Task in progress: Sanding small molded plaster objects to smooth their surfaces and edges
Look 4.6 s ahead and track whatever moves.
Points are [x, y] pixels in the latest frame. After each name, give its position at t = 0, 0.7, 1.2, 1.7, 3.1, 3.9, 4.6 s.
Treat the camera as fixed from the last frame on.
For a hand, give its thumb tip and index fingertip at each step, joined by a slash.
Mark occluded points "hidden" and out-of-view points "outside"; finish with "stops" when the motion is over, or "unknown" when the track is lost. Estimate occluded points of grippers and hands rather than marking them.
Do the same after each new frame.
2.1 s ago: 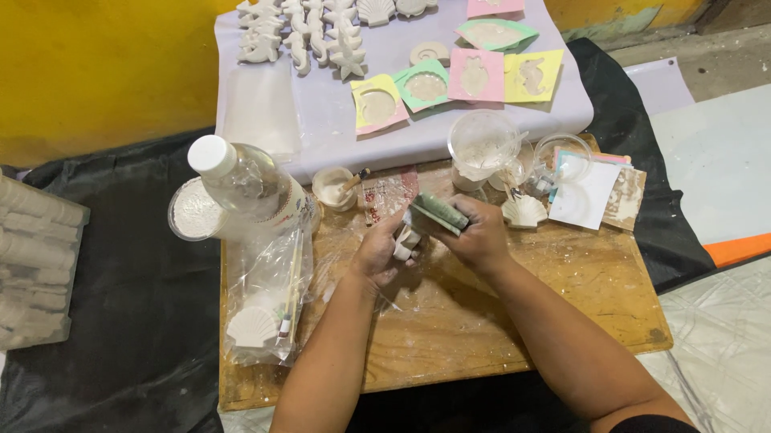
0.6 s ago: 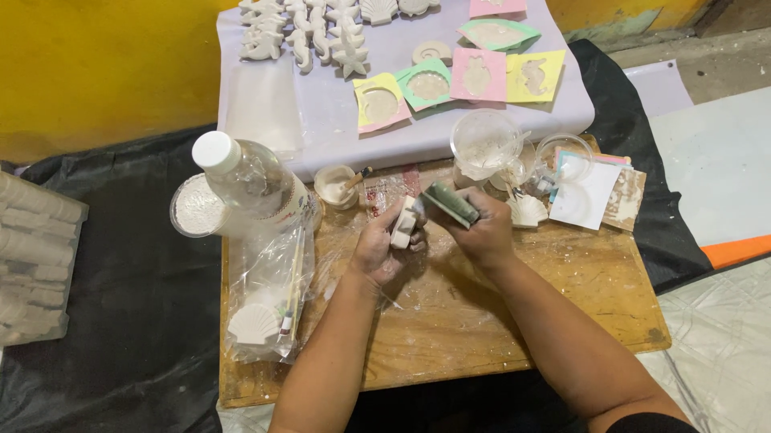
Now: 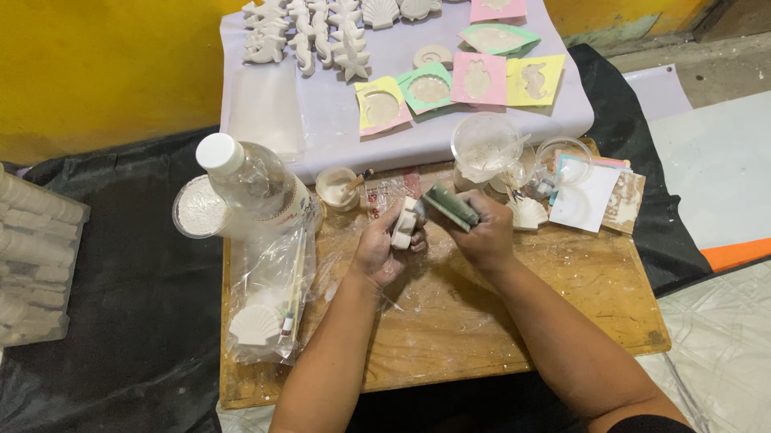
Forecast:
small white plaster figure: [405, 224] [406, 220] [405, 219] [410, 216] [413, 203] [422, 210] [423, 208]
folded green-gray sandpaper: [448, 208] [442, 217] [446, 212] [455, 200] [462, 198] [461, 203] [470, 197]
left hand: [399, 198]/[420, 209] [400, 199]/[417, 209] [397, 199]/[418, 202] [403, 200]/[418, 199] [424, 218]/[408, 193] [433, 221]/[415, 199] [434, 221]/[414, 199]
right hand: [428, 209]/[445, 209] [423, 225]/[438, 219] [428, 217]/[444, 214] [433, 204]/[449, 202] [444, 207]/[458, 207] [439, 211]/[460, 199] [451, 198]/[463, 197]

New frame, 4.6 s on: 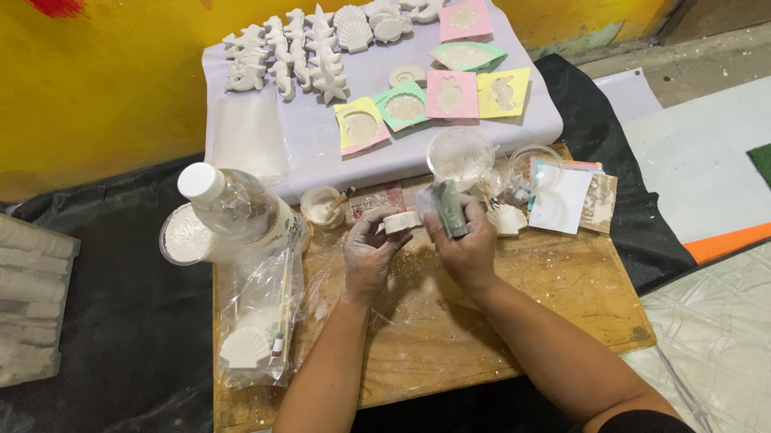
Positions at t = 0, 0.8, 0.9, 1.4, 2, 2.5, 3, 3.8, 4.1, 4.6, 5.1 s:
folded green-gray sandpaper: [446, 209] [439, 212] [436, 218] [440, 214] [439, 216] [438, 219] [439, 221] [443, 210] [437, 215] [439, 220] [433, 222]
left hand: [413, 235]/[393, 214] [407, 232]/[387, 214] [404, 229]/[382, 212] [406, 230]/[384, 213] [403, 229]/[380, 205] [404, 228]/[384, 208] [402, 226]/[382, 208] [404, 227]/[382, 210] [400, 228]/[379, 208] stops
right hand: [427, 211]/[440, 210] [419, 220]/[436, 213] [418, 225]/[434, 216] [421, 220]/[436, 210] [424, 221]/[439, 210] [421, 226]/[437, 214] [422, 227]/[438, 212] [423, 215]/[442, 204] [417, 224]/[437, 212] [423, 229]/[439, 211] [419, 231]/[436, 212]

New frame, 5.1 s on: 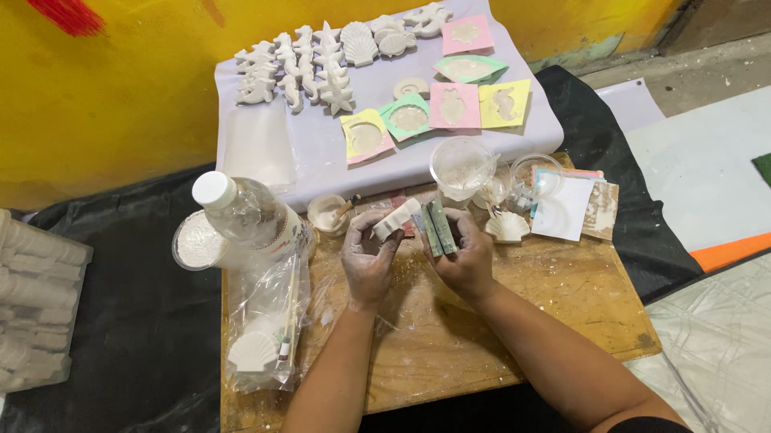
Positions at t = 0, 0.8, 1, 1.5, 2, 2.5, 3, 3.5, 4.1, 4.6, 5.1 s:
small white plaster figure: [396, 219] [400, 218] [400, 219] [397, 220] [401, 223] [406, 224] [405, 230] [391, 223] [389, 220] [401, 229] [410, 228]
folded green-gray sandpaper: [436, 229] [452, 217] [451, 213] [450, 210] [444, 215] [448, 213] [444, 212] [443, 209] [441, 214] stops
left hand: [401, 230]/[379, 218] [405, 232]/[390, 211] [402, 233]/[386, 210] [390, 228]/[382, 209] [389, 224]/[392, 208] [393, 226]/[403, 216] [394, 228]/[402, 215] [398, 233]/[386, 209] [392, 225]/[392, 208] [383, 231]/[397, 216] [409, 240]/[407, 213]
right hand: [422, 238]/[438, 219] [426, 225]/[450, 212] [433, 219]/[452, 211] [432, 216]/[449, 216] [424, 221]/[441, 225] [430, 217]/[447, 228] [425, 219]/[443, 217] [425, 217]/[442, 210] [428, 223]/[432, 231] stops

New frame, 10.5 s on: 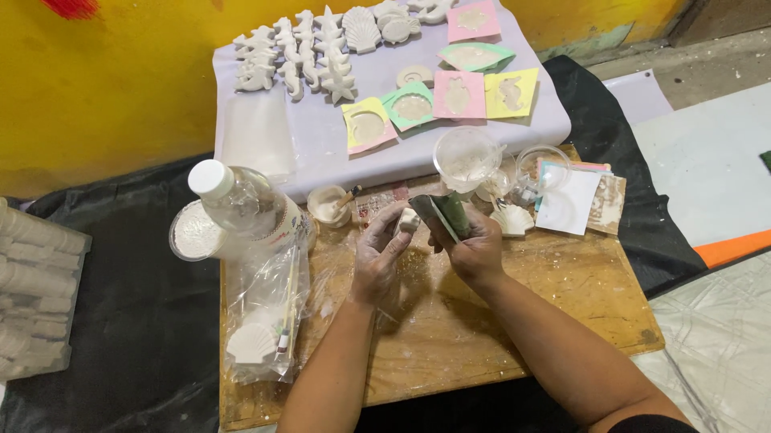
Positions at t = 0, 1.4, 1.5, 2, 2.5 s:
left hand: [409, 236]/[407, 208] [392, 225]/[405, 202] [388, 222]/[402, 201] [395, 227]/[402, 203] [409, 230]/[404, 202]

